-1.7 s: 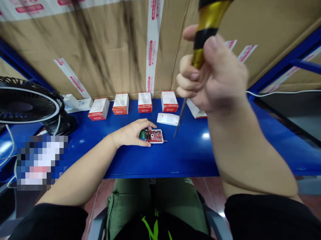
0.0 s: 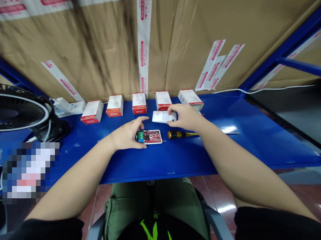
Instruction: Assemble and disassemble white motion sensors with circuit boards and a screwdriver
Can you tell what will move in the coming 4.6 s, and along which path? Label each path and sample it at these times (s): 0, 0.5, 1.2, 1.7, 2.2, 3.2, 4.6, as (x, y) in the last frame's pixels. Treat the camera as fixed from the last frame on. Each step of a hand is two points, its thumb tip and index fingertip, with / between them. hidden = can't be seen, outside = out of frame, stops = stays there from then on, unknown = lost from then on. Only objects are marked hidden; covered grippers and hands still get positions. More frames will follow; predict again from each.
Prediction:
sensor base with red circuit board: (149, 137) (151, 140) (149, 138) (146, 127) (146, 128) (152, 126) (153, 124)
white motion sensor cover: (164, 117) (152, 134) (150, 133) (150, 123) (150, 125) (152, 124) (152, 120)
left hand: (145, 146)/(149, 121) (144, 145)/(148, 118) (143, 142)/(146, 130) (151, 140)/(143, 115) (153, 143)/(146, 116) (152, 139)/(146, 118) (149, 132)/(147, 118)
right hand: (167, 123)/(168, 117) (158, 140)/(157, 134) (154, 139)/(148, 132) (154, 135)/(148, 121) (155, 135)/(149, 123) (158, 133)/(149, 124) (155, 128)/(154, 113)

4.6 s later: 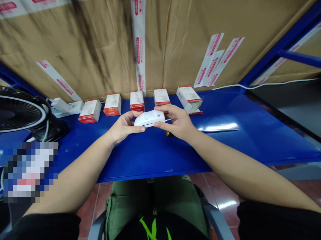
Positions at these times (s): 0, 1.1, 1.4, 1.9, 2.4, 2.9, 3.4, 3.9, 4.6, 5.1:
sensor base with red circuit board: (150, 123) (153, 122) (155, 119) (151, 120) (120, 112) (129, 121) (136, 126) (139, 130) (141, 129) (141, 131)
white motion sensor cover: (149, 118) (153, 120) (155, 122) (151, 118) (120, 112) (129, 120) (136, 125) (139, 129) (141, 128) (141, 130)
tiny screw: hidden hidden hidden hidden (141, 124) (145, 123) (150, 123) (149, 125) (150, 122) (152, 126)
left hand: (146, 131)/(144, 117) (147, 133)/(143, 110) (147, 130)/(143, 118) (147, 122)/(146, 113) (121, 107)/(127, 104) (130, 129)/(137, 114) (136, 133)/(146, 117) (141, 137)/(146, 127) (146, 139)/(146, 124) (145, 140)/(150, 125)
right hand: (152, 126)/(151, 111) (155, 129)/(154, 115) (156, 132)/(155, 116) (151, 129)/(153, 118) (151, 123)/(146, 123) (141, 123)/(141, 127) (149, 124)/(151, 124) (149, 128)/(149, 128) (152, 122)/(149, 126) (152, 127)/(152, 130)

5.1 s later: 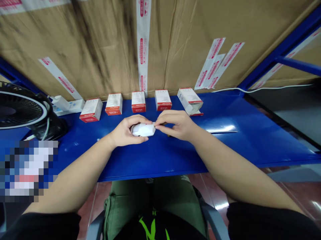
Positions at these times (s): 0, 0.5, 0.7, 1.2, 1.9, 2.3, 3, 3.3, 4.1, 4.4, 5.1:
sensor base with red circuit board: (143, 131) (143, 132) (144, 128) (144, 126) (144, 123) stops
white motion sensor cover: (143, 130) (143, 131) (144, 128) (144, 125) (144, 122) stops
tiny screw: (154, 125) (155, 127) (155, 125) (154, 124) (153, 119) stops
left hand: (147, 140)/(152, 125) (146, 137)/(152, 127) (144, 134)/(151, 126) (145, 131)/(150, 123) (144, 127)/(149, 119) stops
right hand: (155, 127)/(154, 130) (155, 128)/(153, 131) (155, 126)/(154, 130) (152, 125)/(156, 127) (154, 120)/(154, 123) (152, 119)/(155, 124) (149, 117)/(156, 118) (152, 117)/(153, 119) (155, 119)/(154, 125) (153, 118)/(156, 125) (155, 120)/(154, 123)

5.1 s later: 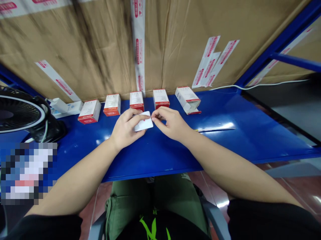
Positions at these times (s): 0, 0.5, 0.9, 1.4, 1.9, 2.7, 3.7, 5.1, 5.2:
yellow and black screwdriver: (197, 131) (197, 131) (197, 131) (197, 131) (197, 131) (183, 125) (234, 83) (209, 82) (208, 80)
sensor base with red circuit board: (143, 123) (145, 122) (144, 123) (144, 124) (145, 124) (136, 122) (146, 129) (144, 128) (143, 128)
white motion sensor cover: (143, 122) (145, 122) (144, 122) (144, 124) (145, 123) (136, 121) (146, 129) (144, 128) (143, 128)
left hand: (143, 126)/(148, 118) (143, 125)/(150, 118) (143, 126)/(149, 116) (143, 127)/(150, 118) (145, 127)/(151, 117) (144, 126)/(141, 114) (152, 138)/(158, 119) (149, 135)/(153, 120) (149, 134)/(152, 120)
right hand: (152, 119)/(152, 122) (152, 117)/(155, 124) (151, 116)/(153, 120) (154, 122)/(153, 124) (156, 121)/(156, 122) (175, 130)/(172, 125) (275, 52)/(249, 66) (226, 71)/(239, 59) (219, 74)/(237, 60)

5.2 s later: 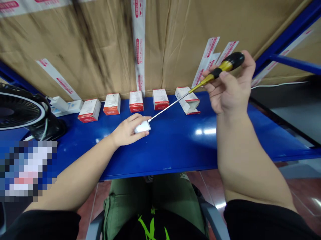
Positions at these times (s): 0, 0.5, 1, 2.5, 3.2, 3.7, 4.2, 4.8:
yellow and black screwdriver: (207, 80) (200, 85) (194, 87) (192, 97) (144, 129) (140, 130) stops
sensor base with red circuit board: (142, 127) (140, 126) (138, 124) (131, 116) (124, 116) (126, 118) (125, 114) (112, 109)
white motion sensor cover: (142, 127) (140, 126) (138, 124) (131, 116) (124, 116) (126, 118) (125, 114) (112, 109)
red and white carton: (187, 100) (187, 100) (187, 100) (187, 100) (187, 100) (187, 100) (175, 104) (150, 111)
left hand: (148, 133)/(152, 120) (146, 131)/(149, 118) (145, 130)/(147, 118) (137, 118)/(136, 111) (129, 108)/(122, 103) (126, 103)/(124, 107) (122, 103)/(124, 105) (101, 90)/(121, 104)
right hand: (218, 75)/(236, 61) (207, 76)/(217, 62) (198, 83)/(198, 70) (196, 82)/(206, 72) (151, 133)/(150, 130) (190, 104)/(189, 97) unknown

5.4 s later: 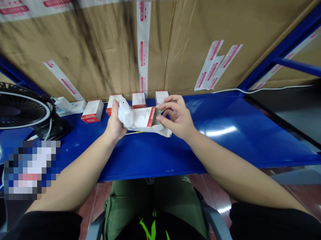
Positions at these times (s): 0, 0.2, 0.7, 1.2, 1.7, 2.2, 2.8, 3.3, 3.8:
sensor base with red circuit board: (125, 113) (123, 112) (126, 114) (133, 114) (151, 112) (160, 111) hidden hidden hidden
white motion sensor cover: (125, 113) (123, 112) (126, 114) (133, 114) (151, 112) (160, 111) hidden hidden hidden
red and white carton: (143, 118) (141, 116) (144, 118) (146, 118) (135, 118) (134, 114) (134, 110) (139, 114) (140, 114)
left hand: (110, 96)/(127, 108) (105, 96)/(123, 106) (109, 99)/(125, 108) (126, 103)/(128, 109) (118, 103)/(122, 102) (113, 100)/(116, 102) (121, 98)/(118, 106) (126, 100)/(120, 108) (126, 102)/(120, 108)
right hand: (154, 118)/(156, 110) (149, 133)/(149, 108) (147, 133)/(149, 108) (140, 138)/(135, 117) (152, 126)/(148, 109) (164, 122)/(163, 102) (149, 126)/(146, 114) (154, 122)/(150, 111) (152, 127)/(148, 108)

